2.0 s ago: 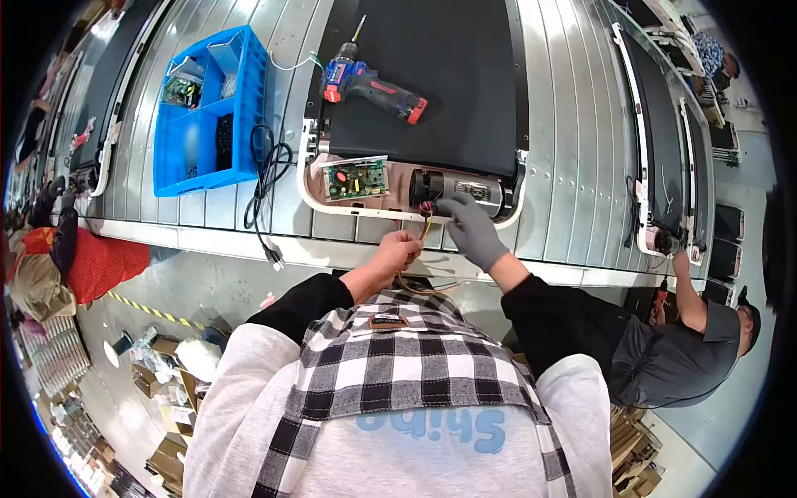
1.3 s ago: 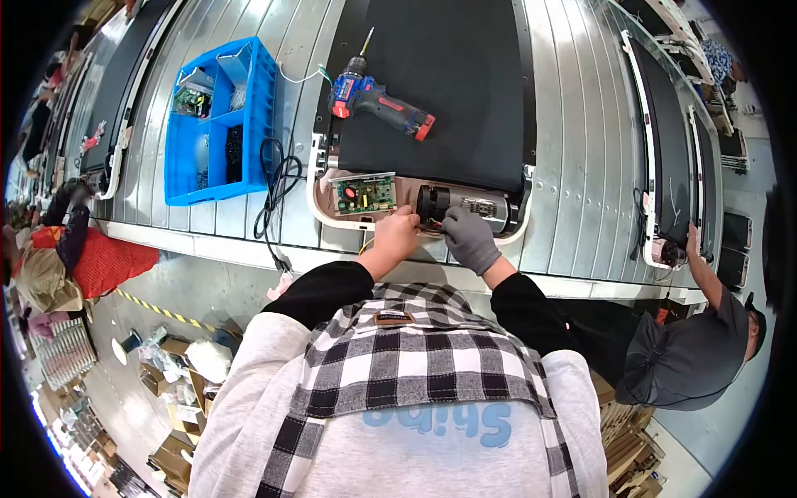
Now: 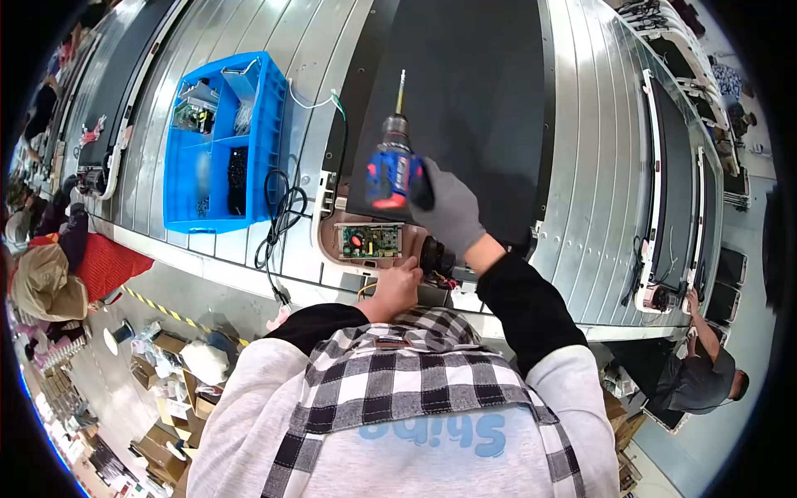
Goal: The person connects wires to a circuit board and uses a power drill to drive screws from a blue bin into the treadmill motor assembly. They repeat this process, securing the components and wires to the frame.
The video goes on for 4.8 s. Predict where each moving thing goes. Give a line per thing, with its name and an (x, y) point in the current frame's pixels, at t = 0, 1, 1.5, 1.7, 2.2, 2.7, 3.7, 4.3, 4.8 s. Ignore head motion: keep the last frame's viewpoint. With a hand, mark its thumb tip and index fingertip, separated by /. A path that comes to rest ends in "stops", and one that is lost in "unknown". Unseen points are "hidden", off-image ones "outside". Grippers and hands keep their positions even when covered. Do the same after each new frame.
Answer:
blue and red cordless drill: (398, 174) (466, 340) (444, 345) (439, 342) (439, 341) (441, 338) (507, 348) (454, 350) (351, 360)
black power cord: (280, 214) (280, 214) (280, 214) (280, 214) (280, 214) (280, 214) (280, 214) (289, 209) (263, 183)
colored motor wire bundle: (433, 284) (435, 281) (436, 283) (436, 283) (437, 284) (436, 284) (402, 283) (365, 279) (365, 279)
left hand: (413, 282)/(414, 281) (411, 283)/(411, 282) (410, 284)/(413, 282) (409, 284)/(413, 282) (411, 283)/(415, 280) (408, 284)/(413, 280) (376, 296)/(367, 277) (282, 254)/(278, 243) (253, 164)/(261, 139)
right hand: (415, 203)/(428, 161) (457, 376)/(464, 360) (451, 377)/(467, 347) (452, 371)/(470, 349) (456, 368)/(472, 346) (456, 362)/(472, 341) (507, 383)/(505, 358) (441, 378)/(445, 365) (330, 387)/(343, 366)

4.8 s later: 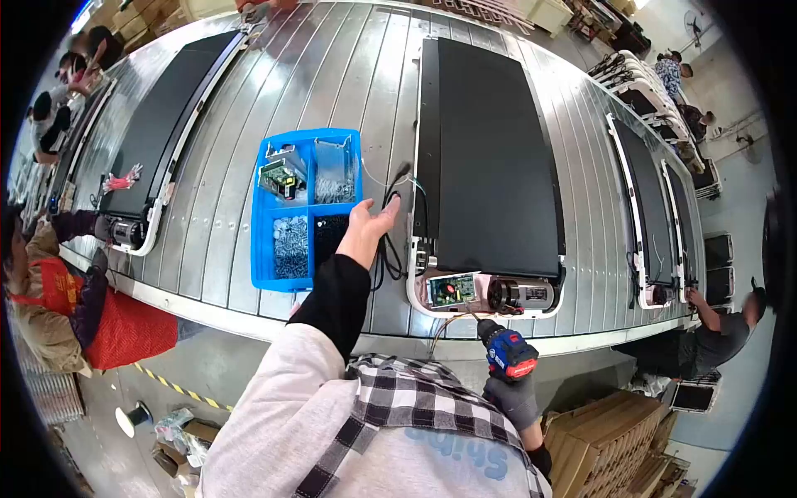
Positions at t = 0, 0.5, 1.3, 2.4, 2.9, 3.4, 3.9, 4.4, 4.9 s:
blue and red cordless drill: (508, 352) (497, 289) (364, 230) (363, 229) (414, 242) (538, 324) (546, 346) (536, 355) (535, 328)
black power cord: (387, 243) (373, 251) stops
left hand: (391, 225)/(396, 205) (368, 207)/(376, 201) (295, 254)/(293, 241) (292, 248)/(296, 240) (310, 245)/(329, 246) (411, 283)/(419, 283) (449, 288)/(458, 293) (456, 286)/(461, 293) (437, 282)/(427, 277)
right hand: (491, 384)/(495, 365) (478, 324)/(479, 307) (368, 262)/(361, 250) (365, 256)/(369, 254) (421, 280)/(409, 262) (529, 362)/(522, 339) (530, 377)/(530, 351) (527, 374)/(527, 358) (527, 351)/(524, 332)

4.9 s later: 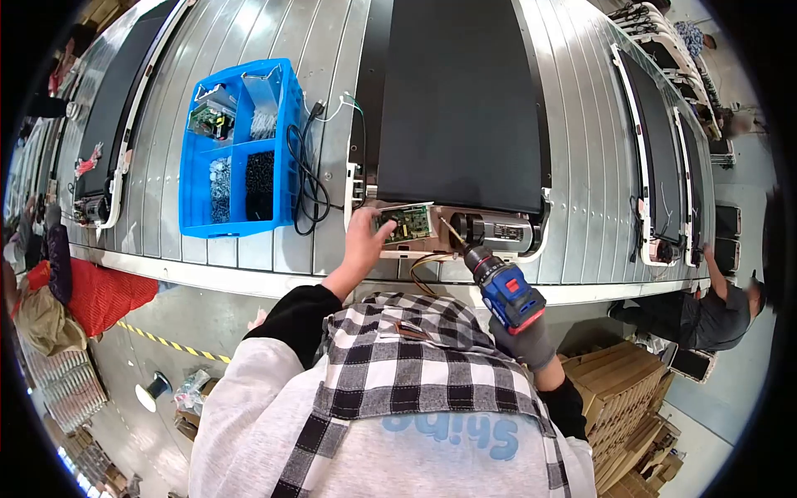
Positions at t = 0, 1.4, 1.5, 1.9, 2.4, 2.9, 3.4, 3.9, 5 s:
blue and red cordless drill: (508, 293) (463, 278) (456, 278) (450, 278) (516, 279) (520, 300) (483, 314) (428, 289) (412, 246)
green circuit board: (407, 223) (402, 230) (403, 231) (400, 229) (387, 227) stops
left hand: (389, 221)/(376, 215) (392, 235)/(387, 219) (393, 235)/(388, 219) (392, 234)/(387, 219) (359, 235)/(358, 231) (373, 276)/(384, 275) (345, 259)/(360, 264) (346, 251)/(355, 247) (326, 235)/(334, 235)
right hand: (495, 322)/(491, 298) (465, 305)/(472, 289) (462, 304)/(471, 287) (465, 296)/(472, 277) (504, 317)/(498, 293) (511, 329)/(506, 318) (468, 350)/(455, 329) (419, 326)/(422, 306) (411, 281)/(417, 263)

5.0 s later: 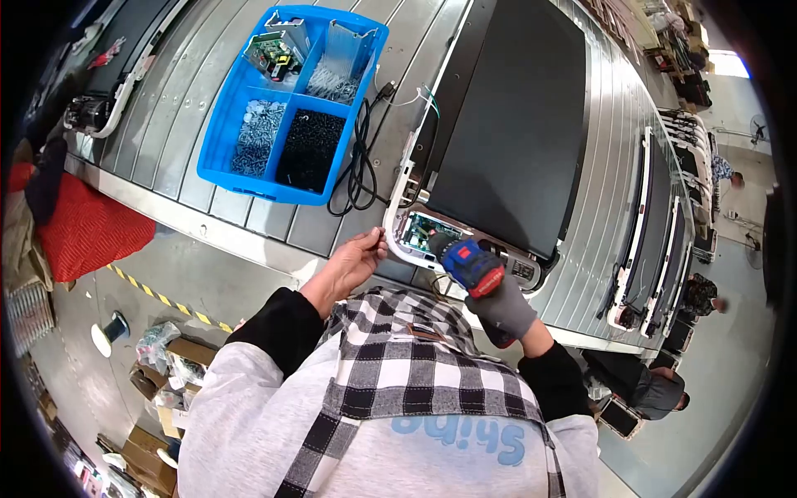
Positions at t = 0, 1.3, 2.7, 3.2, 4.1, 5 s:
blue and red cordless drill: (471, 268) (510, 279) (525, 348) (507, 355) (441, 275) (480, 331)
blue compartment bin: (294, 102) (294, 102) (294, 102) (294, 102) (294, 102) (280, 133)
left hand: (376, 228)/(383, 231) (423, 249)/(431, 253) (436, 287)/(444, 295) (417, 279)/(425, 295) (324, 165)/(329, 156) (258, 207)/(244, 203)
right hand: (465, 300)/(468, 283) (504, 307)/(504, 301) (504, 376)/(506, 357) (490, 369)/(485, 361) (437, 305)/(448, 300) (482, 347)/(486, 330)

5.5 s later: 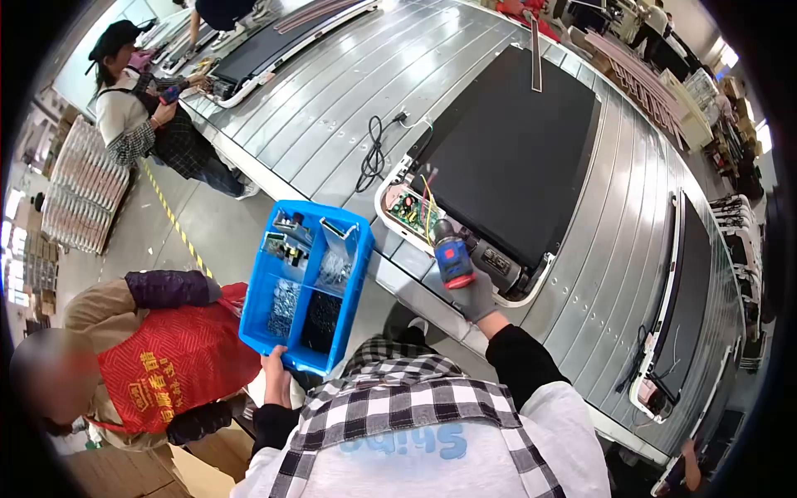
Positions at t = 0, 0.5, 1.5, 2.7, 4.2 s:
blue and red cordless drill: (452, 258) (530, 393) (617, 490) (646, 432) (660, 450)
blue compartment bin: (306, 285) (402, 342) (622, 321) stops
green circuit board: (286, 249) (286, 249) (286, 249) (632, 298) (646, 386)
colored motor wire bundle: (427, 199) (432, 245) hidden hidden hidden
left hand: (284, 350)/(276, 342) (362, 405)/(352, 390) (619, 407)/(609, 407) (637, 299)/(639, 283) (652, 369)/(659, 367)
right hand: (447, 282)/(453, 267) (505, 409)/(511, 397) (606, 492)/(605, 489) (639, 438)/(641, 434) (655, 452)/(655, 451)

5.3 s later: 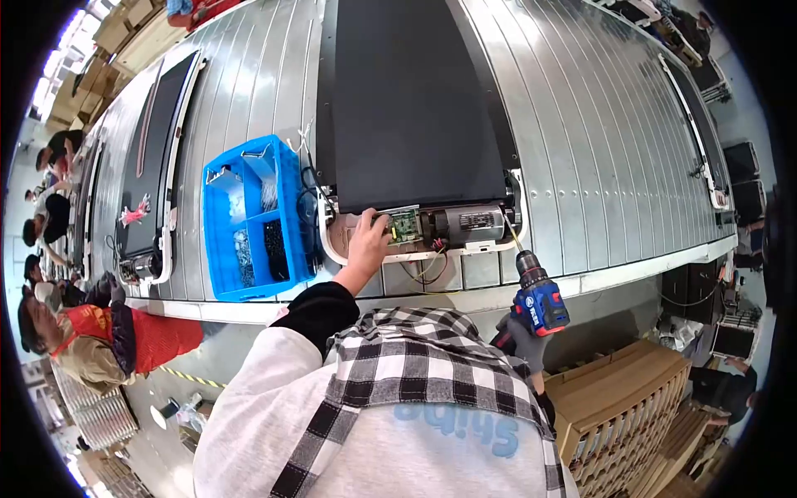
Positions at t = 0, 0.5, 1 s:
blue and red cordless drill: (539, 305) (522, 288) (330, 279)
green circuit board: (402, 225) (372, 232) (302, 240)
left hand: (389, 237)/(386, 220) (357, 237)/(355, 224) (251, 296)/(239, 276)
right hand: (507, 320)/(507, 319) (497, 309)/(497, 300) (323, 312)/(317, 291)

